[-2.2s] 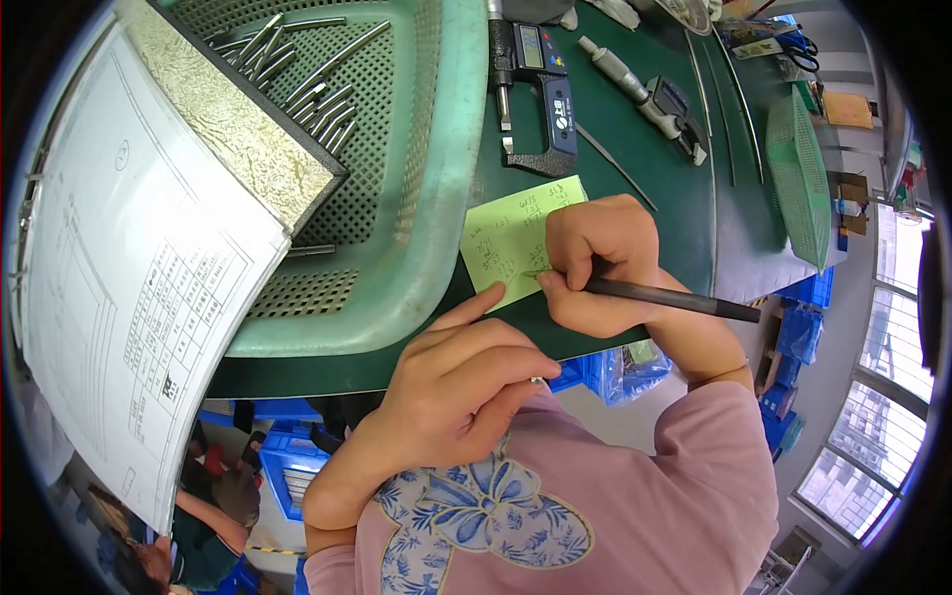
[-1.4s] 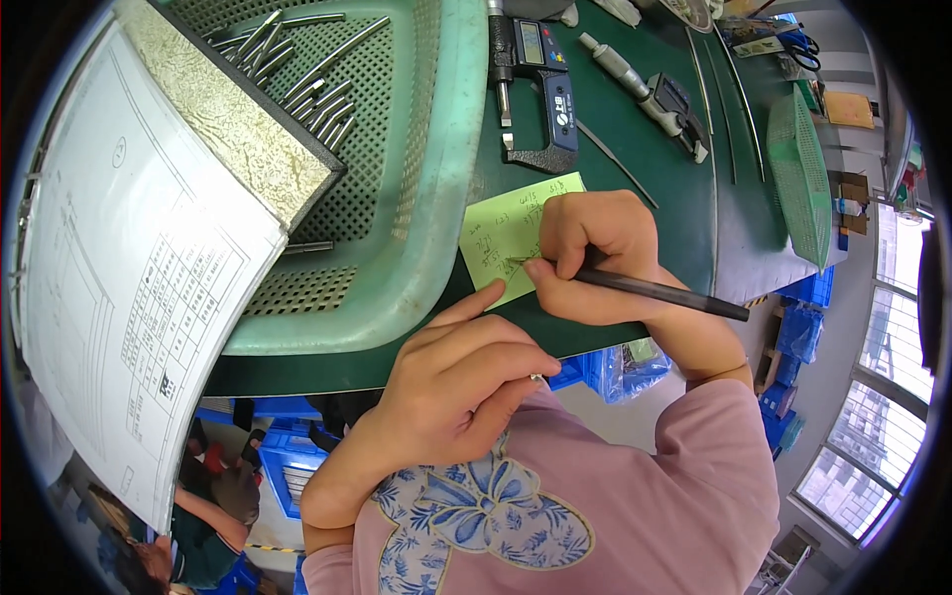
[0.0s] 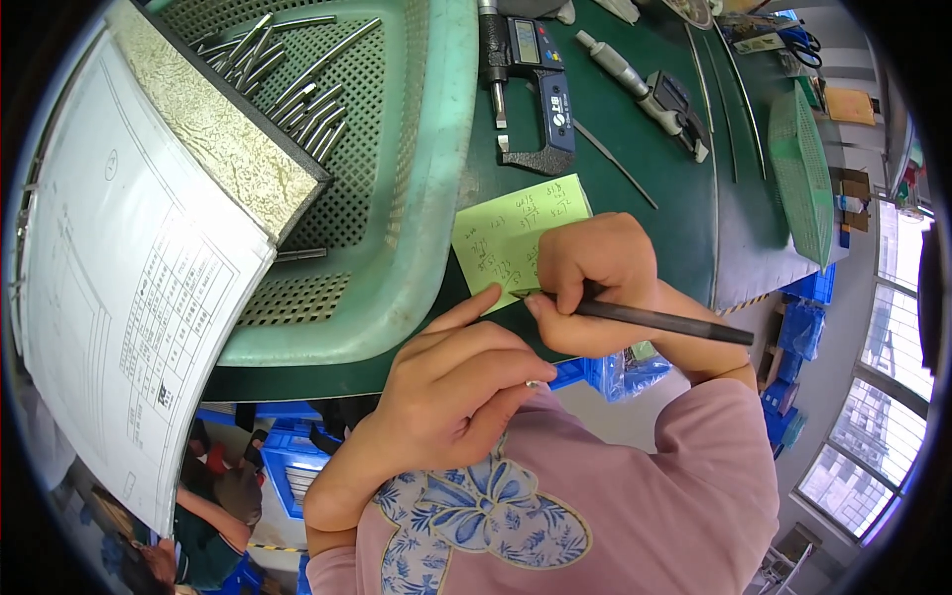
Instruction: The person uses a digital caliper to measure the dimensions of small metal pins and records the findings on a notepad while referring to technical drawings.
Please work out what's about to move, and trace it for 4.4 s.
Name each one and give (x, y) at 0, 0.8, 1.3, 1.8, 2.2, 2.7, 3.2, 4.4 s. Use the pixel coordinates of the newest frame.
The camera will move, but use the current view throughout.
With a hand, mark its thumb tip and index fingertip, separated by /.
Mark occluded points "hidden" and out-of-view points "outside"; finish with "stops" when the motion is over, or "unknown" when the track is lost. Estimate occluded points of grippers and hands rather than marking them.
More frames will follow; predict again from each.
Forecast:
black pen: (643, 317) (674, 263) (664, 232) (672, 228) (672, 230) (670, 230) (670, 229) (610, 112)
left hand: (525, 382)/(547, 370) (563, 366)/(564, 360) (565, 352)/(566, 341) (562, 351)/(566, 338) (563, 350)/(567, 336) (566, 350)/(570, 335) (565, 350)/(566, 338) (399, 574)/(417, 575)
right hand: (540, 300)/(585, 300) (574, 249)/(617, 248) (568, 222)/(604, 212) (591, 196)/(599, 209) (585, 199)/(594, 213) (579, 202)/(593, 214) (582, 204)/(596, 216) (654, 225)/(657, 173)

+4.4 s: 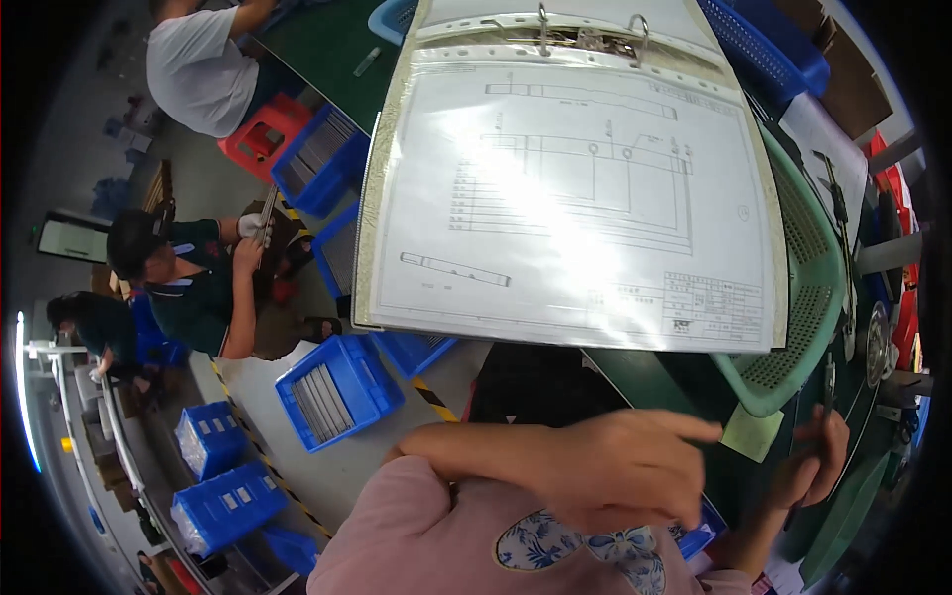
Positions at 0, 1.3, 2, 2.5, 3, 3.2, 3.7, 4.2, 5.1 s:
black pen: (829, 399) (698, 338) (695, 298) (696, 266) (709, 267) (710, 263) (708, 282) (706, 276) (714, 269)
left hand: (664, 519)/(681, 521) (480, 390)/(450, 379) (489, 385)/(456, 376) (490, 377)/(462, 376) (493, 381)/(462, 374) (491, 380)/(461, 373) (492, 377)/(464, 376) stops
right hand: (810, 447)/(824, 429) (674, 399)/(690, 352) (690, 370)/(696, 333) (680, 358)/(698, 305) (685, 357)/(708, 302) (691, 354)/(713, 299) (684, 373)/(708, 324) (692, 364)/(707, 317) (711, 353)/(721, 304)

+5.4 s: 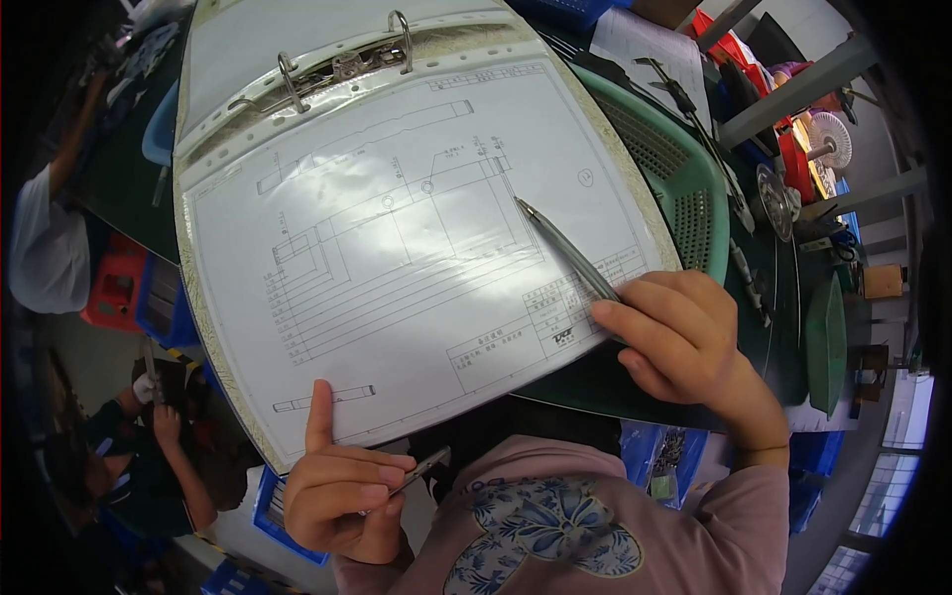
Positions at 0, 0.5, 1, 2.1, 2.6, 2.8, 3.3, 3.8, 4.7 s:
black pen: (582, 268) (588, 283) (599, 316) (587, 311) (540, 336) (506, 355) (412, 384) (486, 352) (736, 333)
small metal pin: (421, 470) (421, 470) (421, 471) (421, 470) (421, 472) (429, 474) (418, 479) (408, 485) (299, 481)
right hand: (617, 347)/(610, 304) (622, 360)/(616, 318) (639, 394)/(631, 356) (635, 391)/(619, 359) (599, 406)/(574, 382) (567, 413)/(540, 401) (474, 430)/(450, 426) (577, 401)/(555, 392) (697, 377)/(718, 357)

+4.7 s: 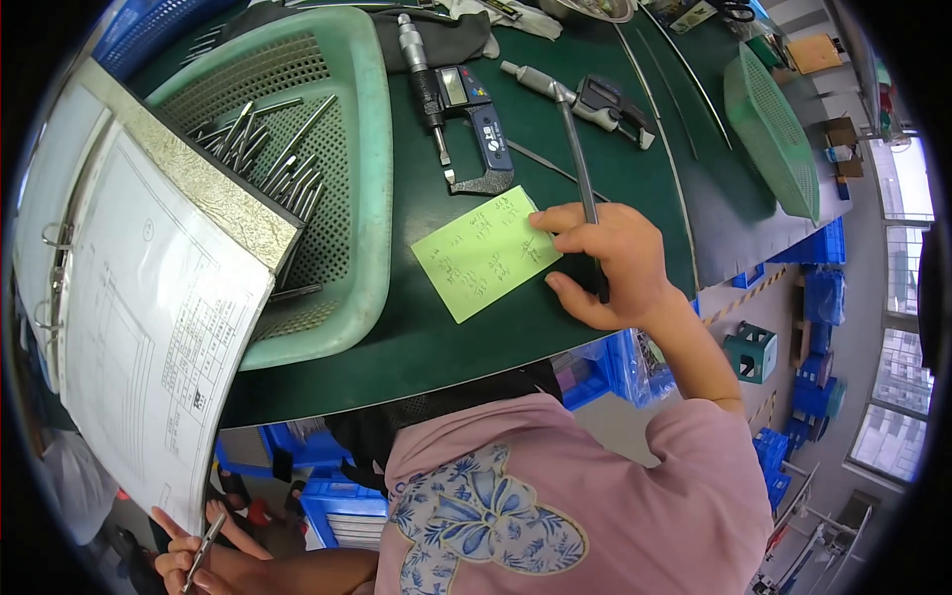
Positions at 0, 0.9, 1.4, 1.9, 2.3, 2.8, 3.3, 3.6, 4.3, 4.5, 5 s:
black pen: (585, 186) (547, 205) (539, 342) outside outside hidden hidden hidden hidden hidden hidden
green sticky notepad: (486, 253) (487, 256) (535, 343) outside outside outside stops
small metal pin: (204, 550) (202, 533) (206, 526) (187, 519) (170, 511) (145, 498) outside (196, 589) (198, 577) (193, 576) (200, 584)
left hand: (184, 571)/(166, 556) (180, 548)/(162, 534) (192, 544)/(170, 531) (155, 566)/(149, 556) (175, 576)/(166, 566) (124, 548)/(107, 534) outside outside outside/(178, 587) (190, 594)/(177, 583) outside
right hand: (558, 272)/(561, 240) (547, 313)/(545, 267) (563, 363)/(559, 340) outside outside outside outside outside outside outside outside

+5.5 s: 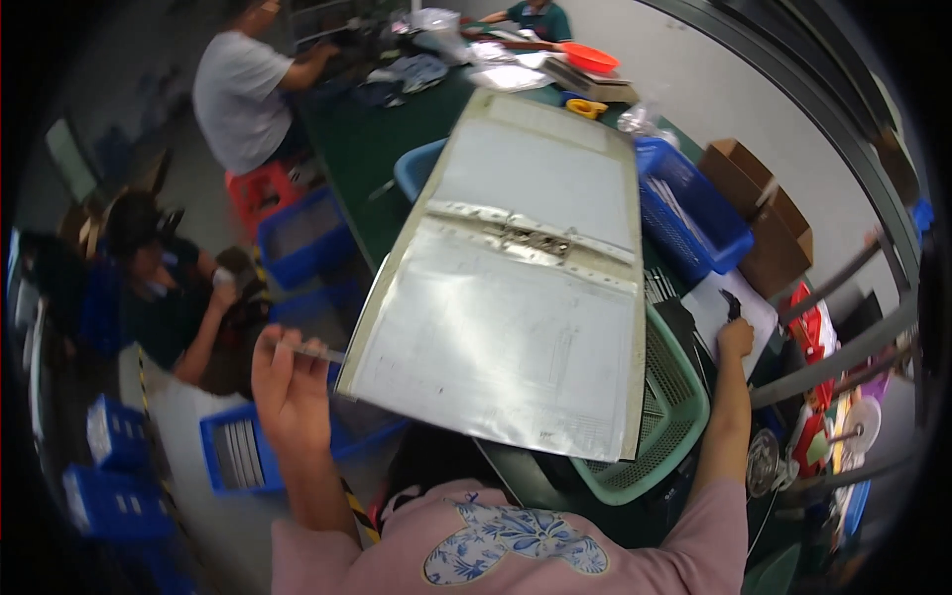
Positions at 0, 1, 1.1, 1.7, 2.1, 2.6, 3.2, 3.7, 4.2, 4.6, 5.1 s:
small metal pin: (312, 353) (438, 168) (448, 170) (394, 176) (314, 232) (343, 349) (350, 381) (336, 368) (332, 346) (327, 360) (351, 339)
black and yellow digital caliper: (735, 315) (729, 345) stops
ring binder of drawings: (521, 256) (529, 249) (527, 247) (536, 250) (530, 243) (527, 263) (527, 253) (533, 279) (544, 274) (564, 290) (549, 274)
left hand: (279, 352)/(273, 326) (426, 156)/(430, 155) (435, 157)/(438, 155) (384, 156)/(393, 139) (309, 218)/(317, 202) (320, 340)/(319, 322) (329, 376)/(326, 359) (312, 363)/(316, 342) (306, 335)/(308, 315) (304, 354)/(312, 331) (339, 330)/(332, 312)
right hand: (732, 323)/(737, 324) (634, 215)/(629, 231) (627, 205)/(620, 218) (653, 234)/(650, 204) (561, 230)/(552, 215) (526, 243)/(531, 239) (545, 231)/(538, 216) (533, 269)/(535, 260) (525, 283)/(525, 265) (741, 368)/(741, 360) (656, 274)/(650, 268)

